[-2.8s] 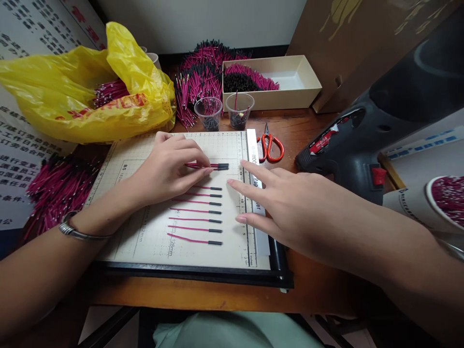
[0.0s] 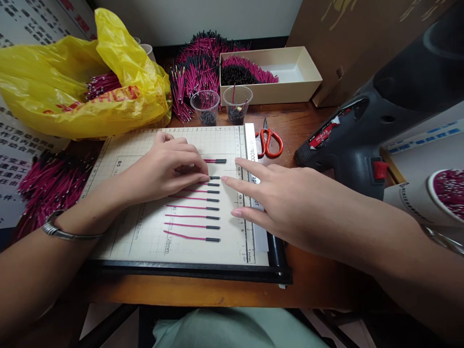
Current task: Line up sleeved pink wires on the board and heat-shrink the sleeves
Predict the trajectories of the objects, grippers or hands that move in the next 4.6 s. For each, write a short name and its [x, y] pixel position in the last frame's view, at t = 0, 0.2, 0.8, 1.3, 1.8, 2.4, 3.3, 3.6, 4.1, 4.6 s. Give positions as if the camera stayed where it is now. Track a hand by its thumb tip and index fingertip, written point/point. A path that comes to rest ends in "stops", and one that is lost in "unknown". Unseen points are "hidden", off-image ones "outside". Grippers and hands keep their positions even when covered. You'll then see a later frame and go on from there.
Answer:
pink wire with black sleeve: [207, 161] [207, 161] [207, 161] [207, 161] [207, 161] [205, 161] [202, 168] stops
left hand: [209, 177]/[202, 180] [208, 177]/[202, 181] [209, 177]/[203, 181] [209, 177]/[202, 180] [208, 179]/[203, 182] [212, 161]/[207, 166] [211, 169]/[205, 174] stops
right hand: [232, 206]/[221, 178] [233, 205]/[223, 177] [232, 206]/[221, 178] [230, 206]/[221, 177] [232, 206]/[222, 178] [233, 196]/[226, 169] [233, 200]/[224, 173] [232, 202]/[224, 175] stops

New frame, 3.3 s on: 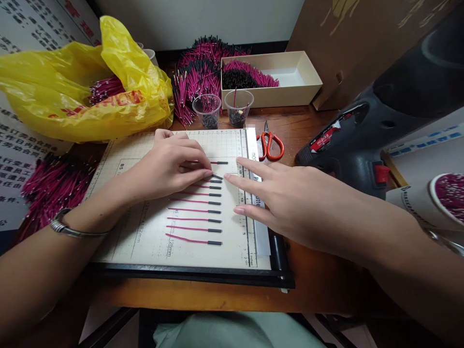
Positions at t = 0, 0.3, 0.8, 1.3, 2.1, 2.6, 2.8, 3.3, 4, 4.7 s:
left hand: [213, 172]/[206, 177] [210, 173]/[204, 178] [211, 174]/[204, 178] [212, 174]/[205, 178] [212, 172]/[206, 176] [216, 159]/[212, 163] [215, 162]/[210, 167] stops
right hand: [235, 203]/[225, 176] [234, 205]/[225, 178] [233, 205]/[224, 178] [232, 205]/[223, 179] [233, 205]/[224, 177] [235, 198]/[229, 166] [234, 198]/[226, 169] [232, 200]/[224, 171] stops

